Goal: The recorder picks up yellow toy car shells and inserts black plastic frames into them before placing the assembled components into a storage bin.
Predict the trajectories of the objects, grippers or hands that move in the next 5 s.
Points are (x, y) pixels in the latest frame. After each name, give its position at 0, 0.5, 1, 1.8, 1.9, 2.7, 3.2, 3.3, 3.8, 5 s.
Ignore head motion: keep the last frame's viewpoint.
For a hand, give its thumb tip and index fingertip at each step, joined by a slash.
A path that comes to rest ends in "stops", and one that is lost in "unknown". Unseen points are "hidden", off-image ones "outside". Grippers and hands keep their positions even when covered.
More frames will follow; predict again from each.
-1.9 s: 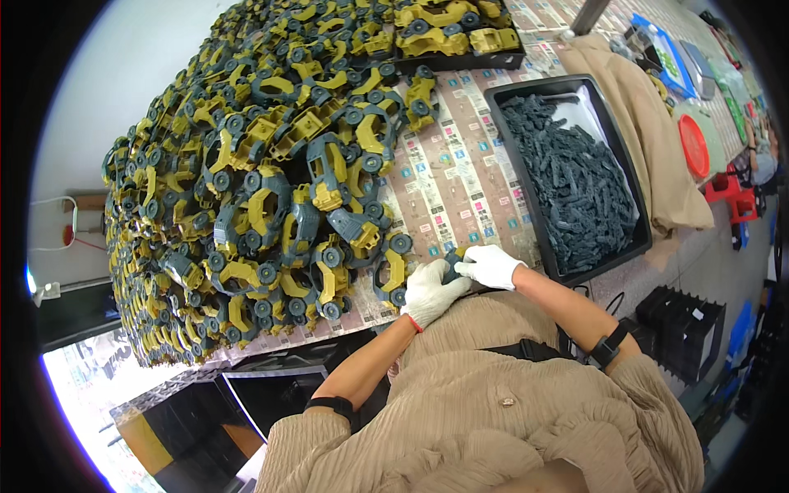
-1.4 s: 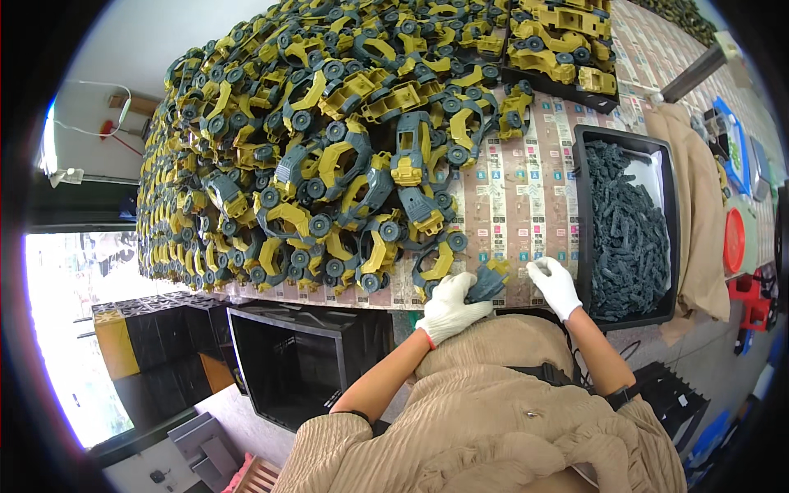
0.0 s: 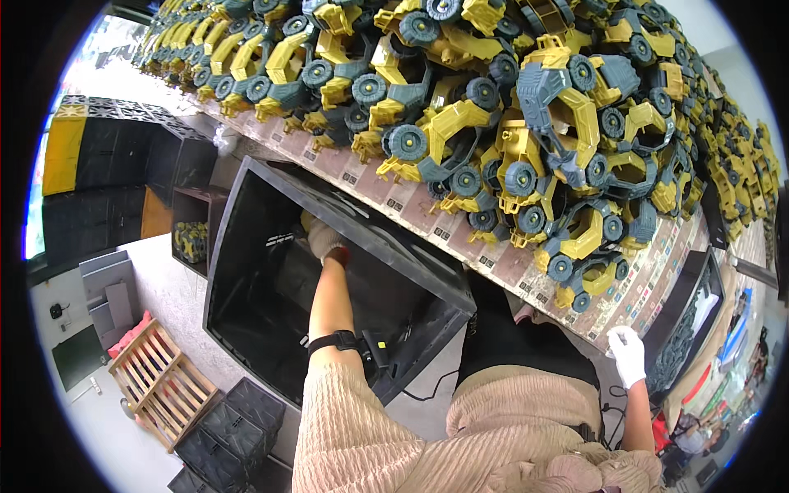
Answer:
yellow and gray toy car: (594, 280) (594, 280) (596, 271) (624, 302) (621, 301) (604, 305) (608, 306) (608, 305) (606, 311) (620, 332)
small dark plastic frame: hidden hidden hidden (664, 329) (659, 324) (593, 312) (597, 308) (596, 307) hidden hidden
left hand: (337, 220)/(331, 213) (404, 256)/(395, 236) (558, 271)/(574, 262) (610, 307)/(605, 294) (607, 309)/(603, 296) (588, 313)/(584, 301) (595, 318)/(586, 306) (602, 320)/(588, 307) (604, 333)/(584, 311) (595, 360)/(587, 335)
right hand: (611, 336)/(610, 334) (649, 320)/(652, 316) (669, 351)/(672, 346) (667, 339)/(666, 323) (662, 338)/(660, 320) (597, 321)/(590, 309) (600, 314)/(592, 306) (600, 313)/(593, 306) (598, 317)/(593, 318) (628, 322)/(617, 320)

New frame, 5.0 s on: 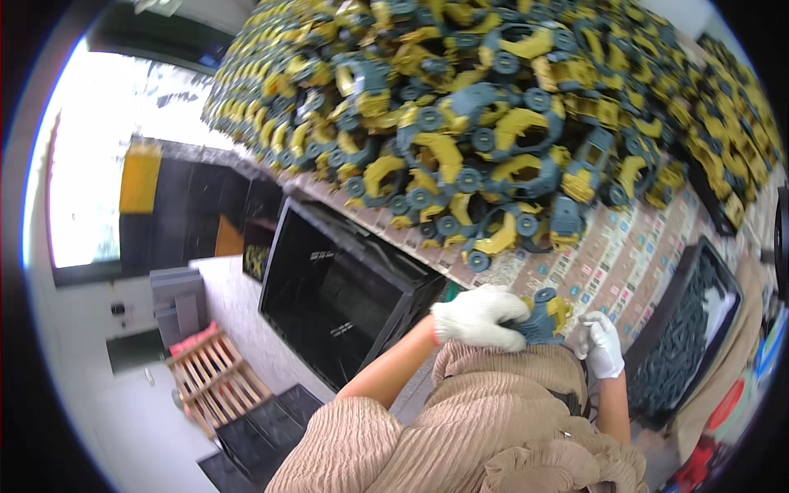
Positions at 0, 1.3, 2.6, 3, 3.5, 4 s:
yellow and gray toy car: (588, 164) hidden (605, 265) (611, 288) (591, 299) (580, 320)
small dark plastic frame: hidden hidden hidden (659, 333) (583, 316) hidden
left hand: (514, 342)/(515, 321) (359, 266)/(357, 260) (583, 280)/(595, 255) (594, 305)/(597, 292) (571, 315)/(571, 300) (567, 326)/(563, 316)
right hand: (590, 321)/(582, 320) (555, 322)/(556, 316) (667, 336)/(669, 328) (654, 338)/(659, 334) (580, 321)/(578, 325) (573, 331)/(569, 343)

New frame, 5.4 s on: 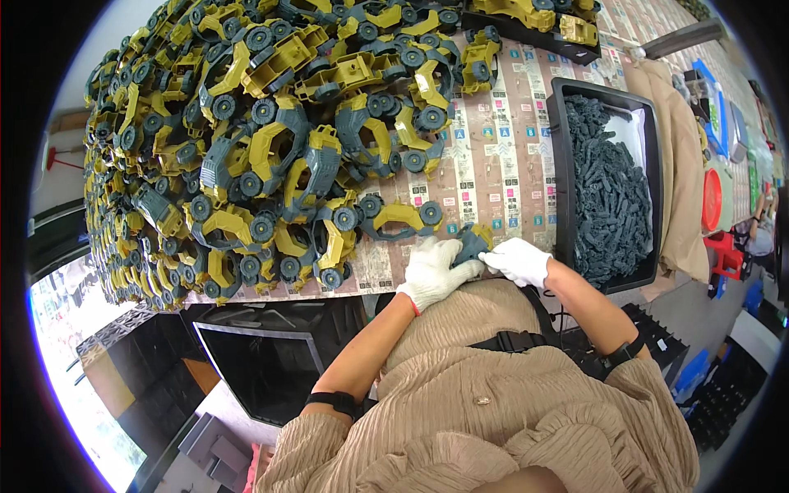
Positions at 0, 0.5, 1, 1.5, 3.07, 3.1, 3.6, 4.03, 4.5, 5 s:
yellow and gray toy car: (469, 246) (467, 251) (467, 246) (409, 296) hidden hidden hidden hidden hidden hidden
yellow and gray toy car: (334, 245) (334, 245) (334, 245) (334, 245) (334, 245) (334, 245) (432, 248) (474, 264) (469, 243) (470, 241)
small dark plastic frame: hidden hidden hidden hidden hidden hidden hidden hidden (571, 216) (482, 246)
left hand: (479, 267)/(454, 262) (477, 280)/(457, 263) (476, 272)/(454, 272) (424, 316)/(414, 306) (341, 284)/(326, 267) (343, 270)/(326, 254) (435, 281)/(422, 253) (458, 287)/(457, 273) (472, 272)/(457, 254) (470, 266)/(458, 246)
right hand: (480, 257)/(495, 270) (477, 266)/(495, 277) (473, 261)/(490, 267) (486, 262)/(496, 282) (484, 262)/(491, 265) (492, 259)/(498, 260) (623, 212)/(623, 213) (593, 174)/(601, 180) (575, 223)/(566, 223) (483, 249)/(486, 258)

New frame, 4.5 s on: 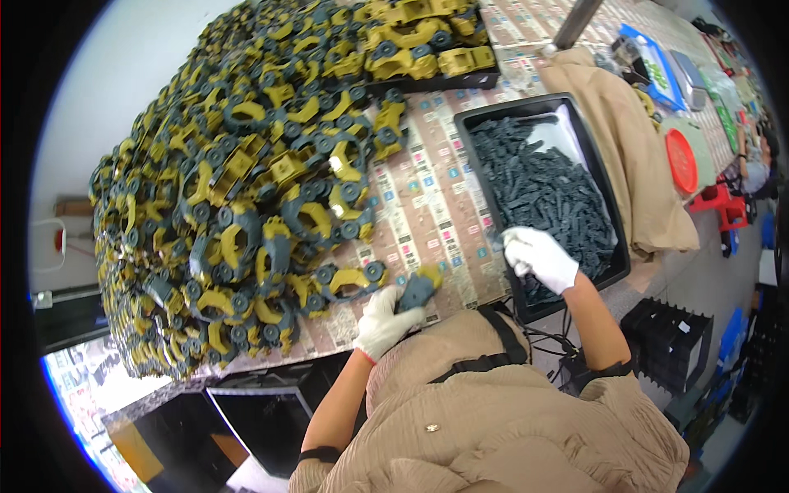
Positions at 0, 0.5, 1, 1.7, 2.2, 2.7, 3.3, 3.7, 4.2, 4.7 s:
yellow and gray toy car: (417, 291) (419, 289) (417, 284) (417, 284) (416, 286) (268, 436) (337, 370) hidden hidden hidden
yellow and gray toy car: (350, 280) (350, 280) (350, 280) (350, 280) (350, 280) (350, 280) (350, 280) (350, 280) (348, 272) (375, 277)
small dark plastic frame: (502, 240) (431, 291) (426, 283) hidden hidden hidden hidden hidden hidden hidden
left hand: (421, 316)/(410, 303) (421, 311)/(410, 296) (419, 306)/(409, 292) (426, 296)/(412, 305) (425, 305)/(418, 306) (283, 448)/(281, 444) (345, 368)/(342, 363) (285, 393)/(271, 392) (353, 299)/(347, 293) (365, 296)/(360, 286)
right hand: (506, 246)/(500, 248) (430, 294)/(440, 300) (426, 285)/(438, 294) (424, 288)/(441, 293) (428, 292)/(446, 295) (418, 289)/(423, 294) (416, 326)/(424, 327) (415, 326)/(427, 323) (561, 218)/(563, 215) (517, 167)/(522, 169)

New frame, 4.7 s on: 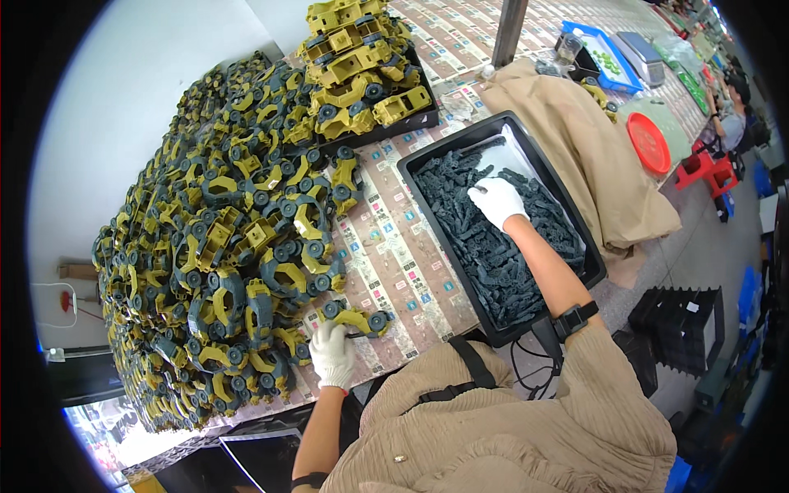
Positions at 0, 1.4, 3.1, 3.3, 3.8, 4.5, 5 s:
yellow and gray toy car: (354, 320) (362, 333) (368, 329) (368, 330) (250, 456) (304, 459) (301, 458)
left hand: (346, 339)/(341, 331) (364, 341)/(365, 338) (387, 339)/(379, 349) (388, 338)/(387, 342) (278, 468)/(272, 454) (316, 456)/(316, 457) (321, 444)/(316, 450)
right hand: (473, 195)/(480, 196) (455, 231)/(457, 225) (384, 334)/(392, 334) (389, 329)/(393, 330) (378, 300)/(380, 300) (385, 354)/(388, 349) (387, 374)/(393, 368)

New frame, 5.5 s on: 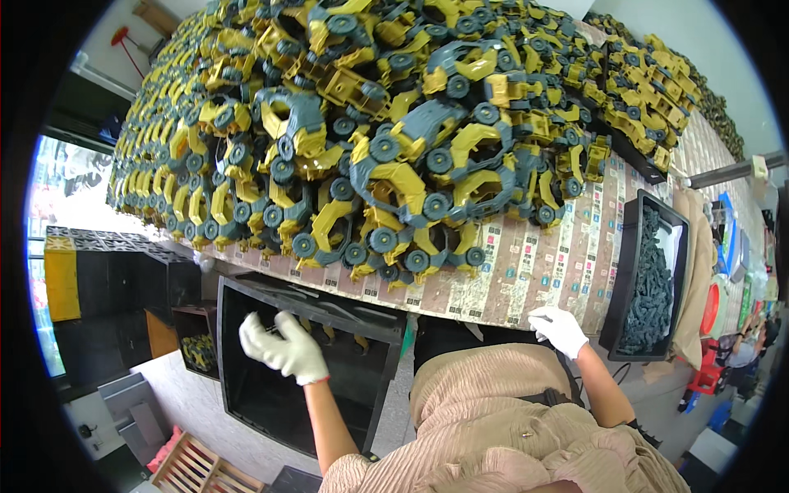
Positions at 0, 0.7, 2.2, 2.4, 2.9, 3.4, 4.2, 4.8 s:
yellow and gray toy car: (392, 185) (417, 163) (542, 276) (541, 274) (534, 275) (541, 272) (549, 273) (551, 278)
left hand: (285, 318)/(259, 317) (430, 193)/(407, 182) (542, 292)/(533, 285) (548, 292)/(534, 287) (548, 288)/(528, 286) (554, 287)/(534, 283) (562, 284)/(544, 283) (561, 292)/(543, 292)
right hand: (533, 320)/(530, 318) (655, 274)/(657, 270) (551, 280)/(550, 284) (550, 274)/(550, 280) (539, 270)/(540, 275) (547, 266)/(549, 274) (562, 277)/(563, 282) (569, 285)/(564, 283)

